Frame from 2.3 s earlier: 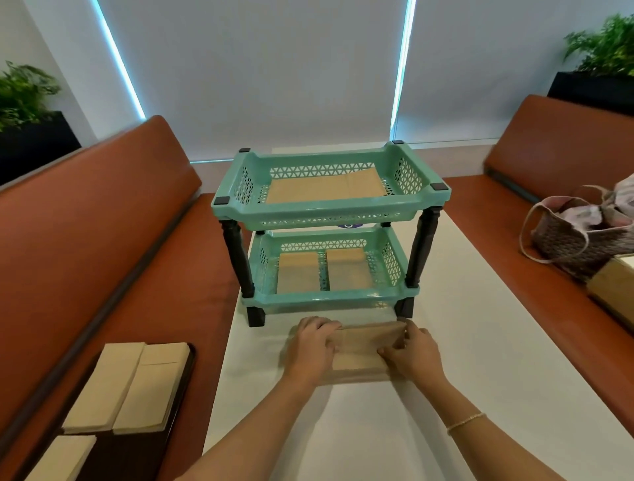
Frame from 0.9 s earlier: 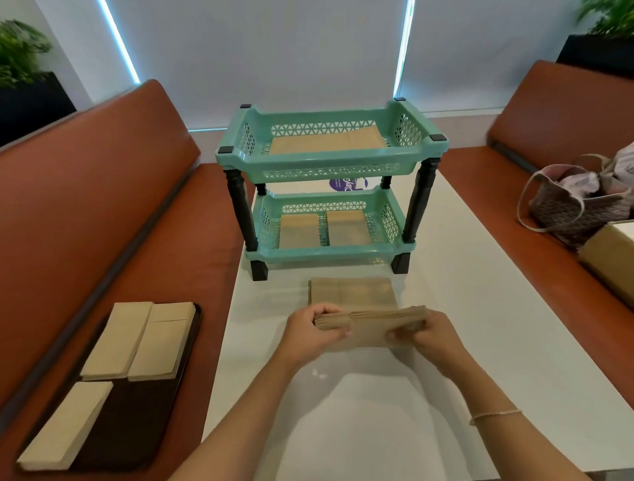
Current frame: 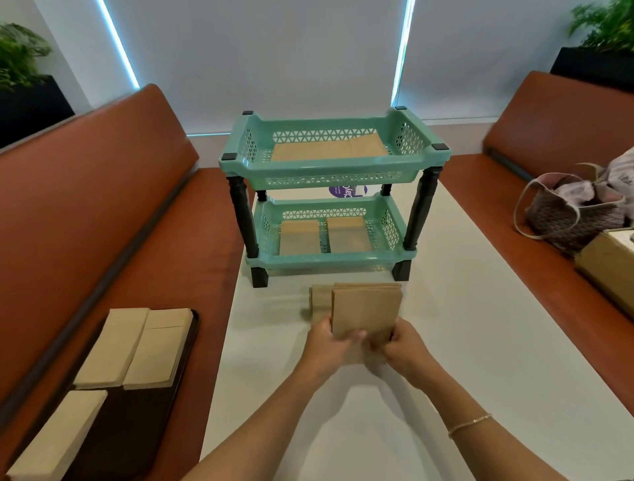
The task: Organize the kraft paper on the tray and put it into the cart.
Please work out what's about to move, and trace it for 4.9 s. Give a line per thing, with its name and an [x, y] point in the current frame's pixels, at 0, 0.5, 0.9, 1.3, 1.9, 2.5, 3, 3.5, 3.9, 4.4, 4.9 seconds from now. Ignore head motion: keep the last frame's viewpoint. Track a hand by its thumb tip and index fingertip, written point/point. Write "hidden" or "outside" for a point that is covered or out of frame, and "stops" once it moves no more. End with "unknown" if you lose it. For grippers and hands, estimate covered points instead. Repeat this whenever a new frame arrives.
stack of kraft paper bags: [365, 319] [364, 322] [354, 312] [363, 338] [357, 287] [316, 223] [303, 227] [301, 228] [300, 228] [299, 229] [300, 235]
left hand: [365, 330]/[354, 309] [375, 311]/[361, 290] [341, 300]/[335, 288] [343, 339]/[343, 325] [341, 280]/[339, 266] [307, 226]/[299, 230] [289, 230]/[286, 235] [305, 244]/[294, 248] [287, 239]/[283, 243] [285, 237]/[278, 235] [320, 252]/[312, 258]
right hand: [371, 345]/[365, 331] [367, 348]/[364, 325] [382, 340]/[384, 325] [393, 343]/[388, 327] [392, 294]/[387, 291] [323, 230]/[329, 232] [309, 233]/[316, 235] [307, 242]/[313, 246] [305, 246]/[310, 243] [308, 231]/[314, 236] [352, 256]/[365, 260]

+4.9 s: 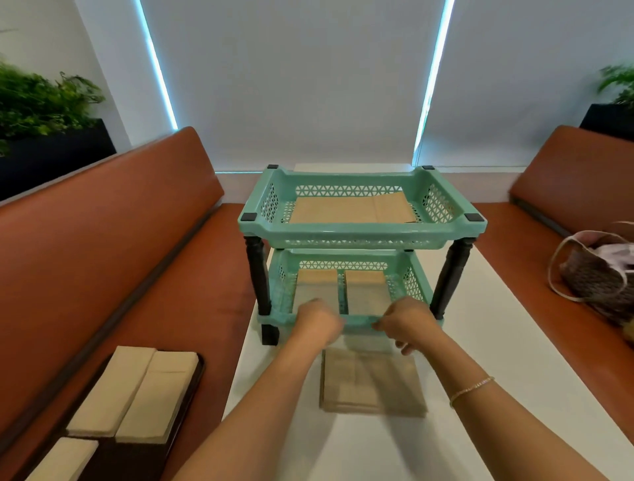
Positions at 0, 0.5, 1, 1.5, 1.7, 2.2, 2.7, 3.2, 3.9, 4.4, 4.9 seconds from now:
stack of kraft paper bags: [371, 382] [371, 388] [375, 384] [372, 380] [372, 375] [369, 368] [360, 357] [364, 380] [360, 340] [374, 355] [366, 316]
left hand: [338, 316]/[328, 320] [347, 385]/[315, 364] [352, 390]/[349, 365] [361, 380]/[346, 358] [362, 374]/[348, 357] [358, 373]/[360, 356] [347, 359]/[342, 344] [354, 379]/[345, 360] [350, 332]/[337, 313] [370, 373]/[361, 347] [372, 344]/[353, 319]
right hand: [373, 324]/[386, 329] [397, 398]/[424, 371] [386, 396]/[416, 365] [387, 393]/[393, 376] [388, 386]/[394, 370] [384, 369]/[385, 351] [390, 376]/[389, 361] [396, 371]/[388, 369] [373, 366]/[372, 344] [367, 382]/[373, 355] [378, 354]/[383, 325]

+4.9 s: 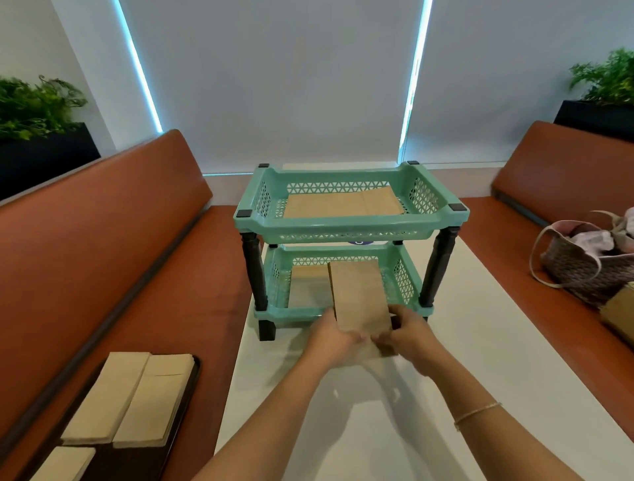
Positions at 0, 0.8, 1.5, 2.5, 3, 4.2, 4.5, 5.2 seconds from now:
stack of kraft paper bags: [360, 305] [363, 284] [360, 288] [363, 284] stops
stack of kraft paper bags: [63, 465] [63, 465] [63, 465] [63, 465] [63, 465] [63, 465] outside [72, 451]
left hand: [366, 331]/[347, 309] [357, 282]/[345, 278] [360, 293]/[350, 293] [348, 283]/[342, 278] [299, 302]/[300, 292] outside outside outside/[34, 460]
right hand: [372, 341]/[376, 314] [381, 282]/[386, 277] [368, 295]/[380, 288] [373, 284]/[381, 280] [321, 303]/[319, 297] [40, 480]/[63, 456] [51, 475]/[69, 451] [75, 438]/[104, 378]

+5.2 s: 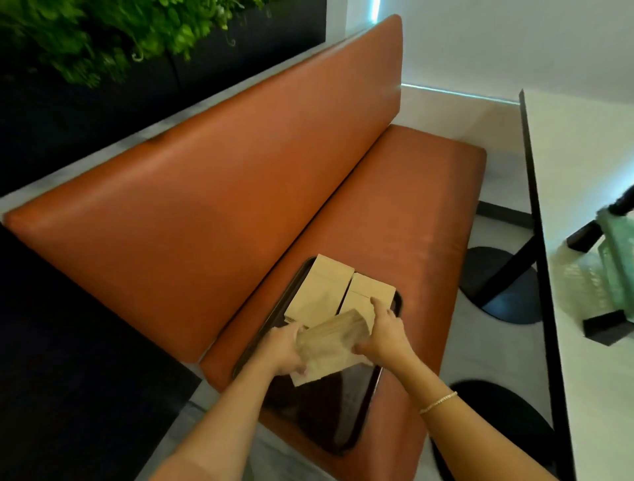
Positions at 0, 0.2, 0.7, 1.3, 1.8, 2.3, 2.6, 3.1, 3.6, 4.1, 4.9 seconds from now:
stack of kraft paper bags: [331, 347] [395, 342] outside outside outside outside outside outside outside outside outside
left hand: [309, 375]/[305, 341] [372, 372]/[365, 313] outside outside outside outside outside outside outside outside outside
right hand: [356, 346]/[371, 295] [420, 341]/[431, 293] outside outside outside outside outside outside outside outside outside

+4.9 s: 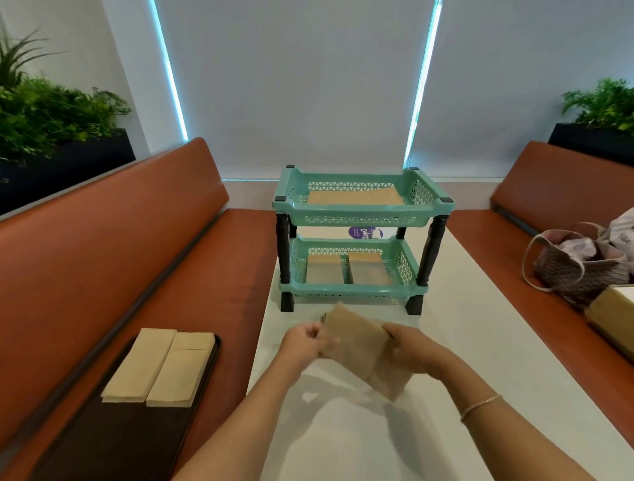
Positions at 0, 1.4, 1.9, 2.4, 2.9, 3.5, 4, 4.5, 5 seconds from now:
stack of kraft paper bags: [365, 350] [327, 265] stops
stack of kraft paper bags: [326, 318] [326, 318] [326, 318] [326, 318] [326, 318] [365, 338] [367, 341] [367, 343] [371, 331]
right hand: [392, 350]/[374, 342] [332, 272]/[335, 270] [323, 262]/[322, 268] [329, 269]/[333, 274] [356, 293]/[366, 292] [383, 352]/[385, 319] [383, 354]/[388, 324] [395, 351]/[391, 334] [388, 346]/[387, 326]

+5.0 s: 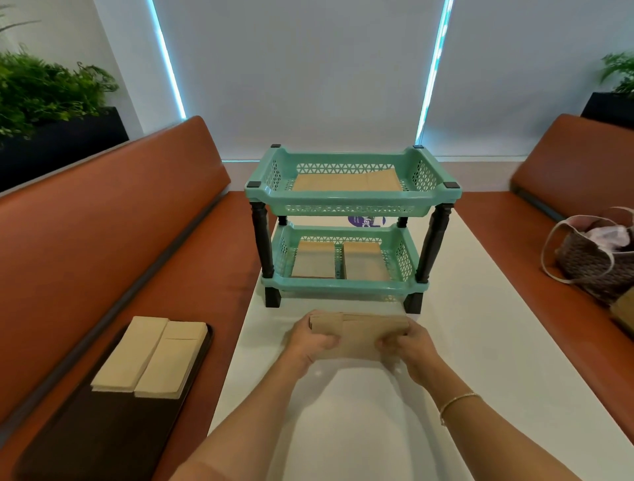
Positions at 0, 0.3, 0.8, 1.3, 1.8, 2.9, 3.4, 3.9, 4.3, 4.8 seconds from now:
stack of kraft paper bags: [359, 336] [359, 337] [366, 313] [352, 306] [348, 330] [364, 253] [365, 257] stops
left hand: [341, 345]/[333, 318] [348, 342]/[339, 323] [344, 320]/[346, 307] [344, 311]/[335, 298] [327, 336]/[320, 319] [355, 254]/[338, 259] [355, 253]/[344, 256] [356, 256]/[342, 256] [354, 254]/[343, 255] [351, 263]/[342, 261]
right hand: [378, 351]/[379, 329] [377, 345]/[381, 330] [381, 309]/[388, 294] [378, 330]/[376, 316] [385, 326]/[376, 322] [367, 263]/[373, 263] [368, 249]/[374, 256] [371, 267]/[374, 272] [369, 265]/[377, 264] [368, 267]/[381, 267]

